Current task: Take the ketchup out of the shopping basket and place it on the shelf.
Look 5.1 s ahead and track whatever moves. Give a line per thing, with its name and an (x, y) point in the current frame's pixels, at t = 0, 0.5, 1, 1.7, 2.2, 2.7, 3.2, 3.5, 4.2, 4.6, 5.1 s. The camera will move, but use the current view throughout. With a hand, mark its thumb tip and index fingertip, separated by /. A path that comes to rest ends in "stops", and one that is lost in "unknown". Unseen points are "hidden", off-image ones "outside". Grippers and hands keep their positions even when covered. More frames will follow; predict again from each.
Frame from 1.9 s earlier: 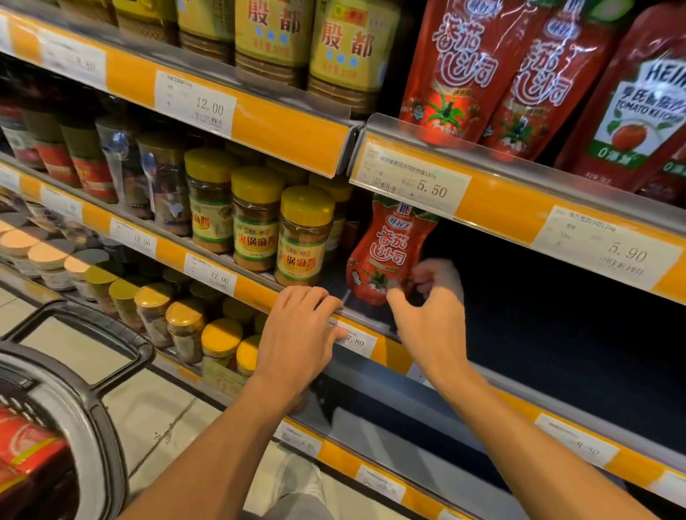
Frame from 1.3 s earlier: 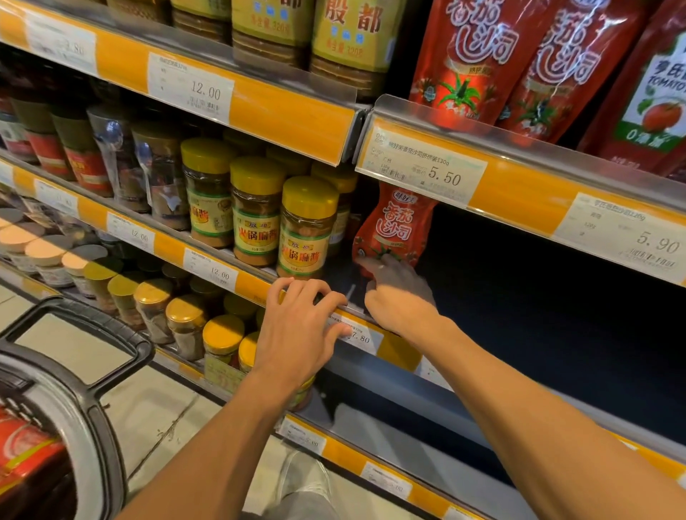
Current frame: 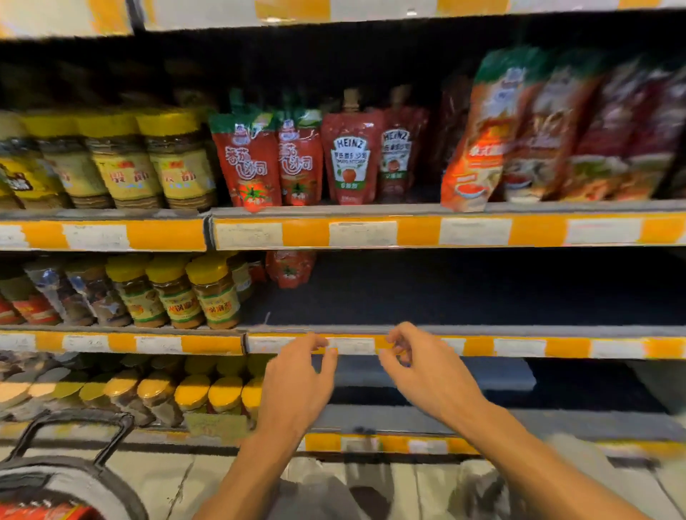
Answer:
red ketchup pouch with green top: hidden outside outside outside outside outside outside outside (371, 354) (299, 291) (283, 273)
red ketchup pouch with green top: hidden outside outside outside outside outside outside (547, 375) (272, 368) (247, 348) (245, 346)
left hand: (333, 346)/(328, 339) outside outside outside outside outside outside (562, 380)/(553, 375) (284, 368)/(278, 364) (254, 347)/(248, 341) (253, 337)/(246, 338)
right hand: (381, 348)/(386, 344) outside unknown

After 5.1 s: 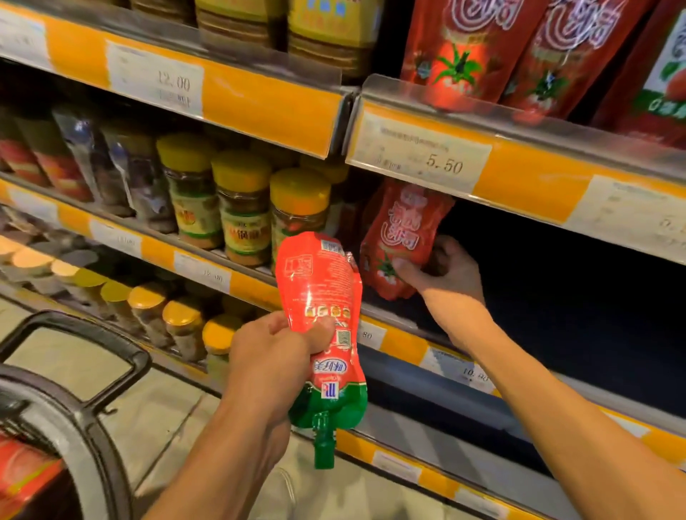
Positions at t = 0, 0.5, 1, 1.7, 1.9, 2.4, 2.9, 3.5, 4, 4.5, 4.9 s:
red ketchup pouch with green top: (402, 234) (391, 218) (399, 217) (399, 217) (399, 217) hidden hidden hidden hidden hidden hidden
red ketchup pouch with green top: (323, 327) (315, 330) (359, 316) (407, 357) (423, 292) (390, 238) (389, 232) (387, 235) (392, 222) (397, 208) (397, 202)
left hand: (341, 320)/(327, 314) (333, 319)/(315, 315) (361, 342)/(349, 307) (340, 361)/(352, 296) (336, 336)/(323, 286) (341, 321)/(337, 282) (334, 325)/(336, 276) (320, 331)/(333, 280) (312, 335)/(334, 280) stops
right hand: (392, 259)/(413, 246) (386, 238)/(399, 220) (429, 264)/(398, 328) (430, 369)/(416, 357) (428, 331)/(437, 309) (389, 272)/(410, 251) (379, 266)/(405, 246) (368, 293)/(346, 264) (363, 283)/(354, 249) (363, 266)/(359, 238) (365, 256)/(363, 227)

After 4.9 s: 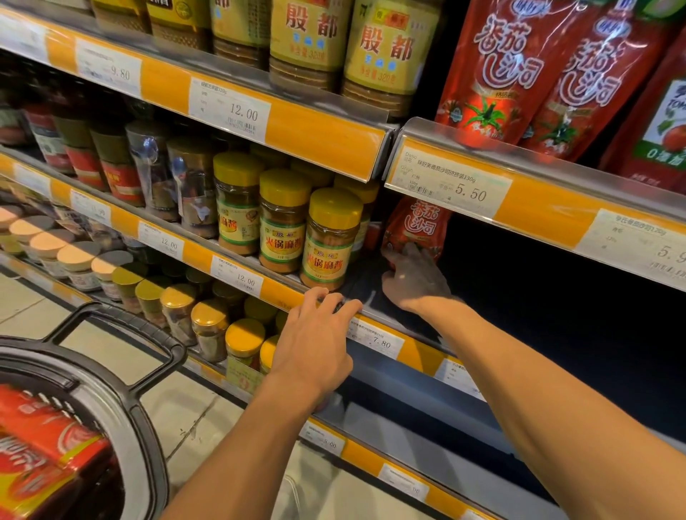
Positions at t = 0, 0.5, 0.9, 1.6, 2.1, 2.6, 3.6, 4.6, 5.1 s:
red ketchup pouch with green top: (418, 223) (407, 245) stops
left hand: (340, 341)/(359, 289) (366, 326)/(362, 295) (499, 398)/(467, 373) unknown
right hand: (386, 271)/(385, 244) (401, 296)/(403, 278) (555, 431)/(553, 400) unknown

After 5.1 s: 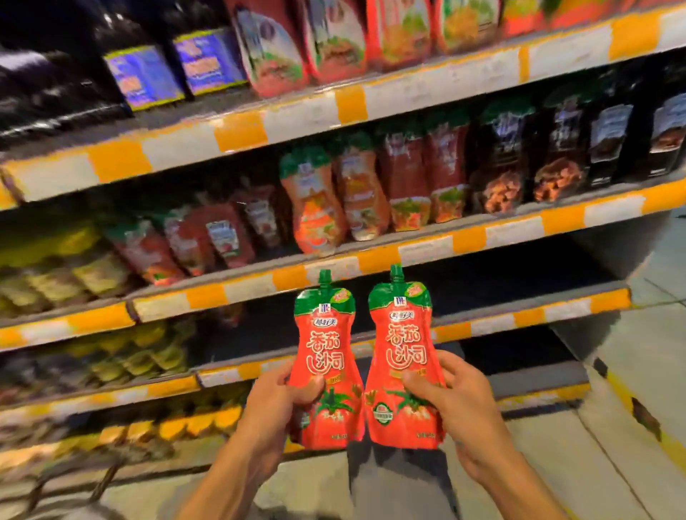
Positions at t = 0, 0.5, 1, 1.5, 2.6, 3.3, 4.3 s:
red ketchup pouch with green top: (403, 362) (224, 397) (199, 340) (196, 332) (146, 340) (146, 340) hidden
red ketchup pouch with green top: (326, 366) (185, 415) (184, 390) (172, 391) (194, 377) (214, 329) (206, 330)
left hand: (326, 388)/(326, 371) (187, 423)/(191, 413) (190, 400)/(186, 389) (177, 395)/(170, 388) (202, 387)/(199, 375) (199, 383)/(188, 364) (193, 396)/(193, 362)
right hand: (399, 379)/(406, 359) (251, 407)/(260, 392) (227, 341)/(227, 329) (221, 337)/(224, 319) (213, 400)/(218, 384) (222, 345)/(224, 331) (215, 365)/(201, 355)

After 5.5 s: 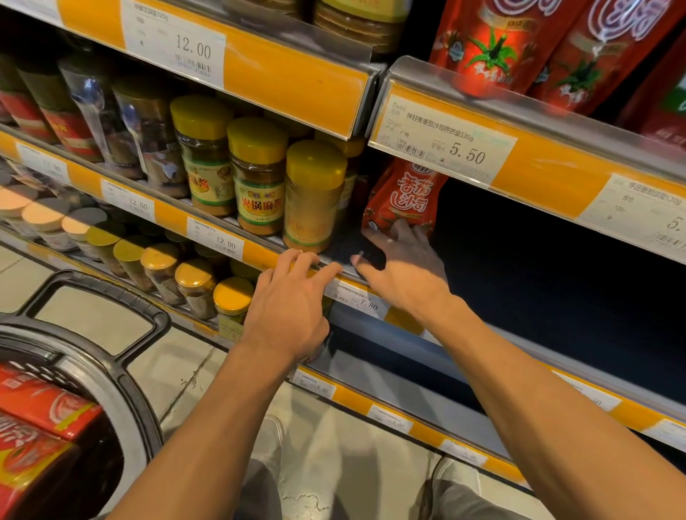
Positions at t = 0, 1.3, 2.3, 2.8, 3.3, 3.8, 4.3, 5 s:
left hand: (317, 306)/(337, 254) (412, 350)/(403, 322) unknown
right hand: (356, 254)/(367, 225) (497, 375)/(489, 357) unknown

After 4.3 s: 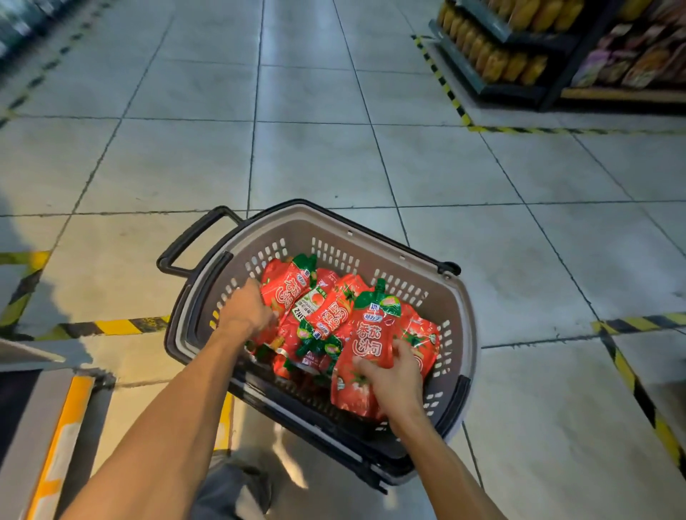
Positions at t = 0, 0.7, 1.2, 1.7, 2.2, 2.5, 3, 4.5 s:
red ketchup pouch with green top: (283, 294) outside hidden hidden hidden hidden hidden hidden
red ketchup pouch with green top: (366, 352) (129, 403) hidden hidden hidden hidden hidden hidden
left hand: (273, 313)/(258, 294) outside unknown
right hand: (354, 361)/(376, 341) (93, 491)/(93, 432) unknown

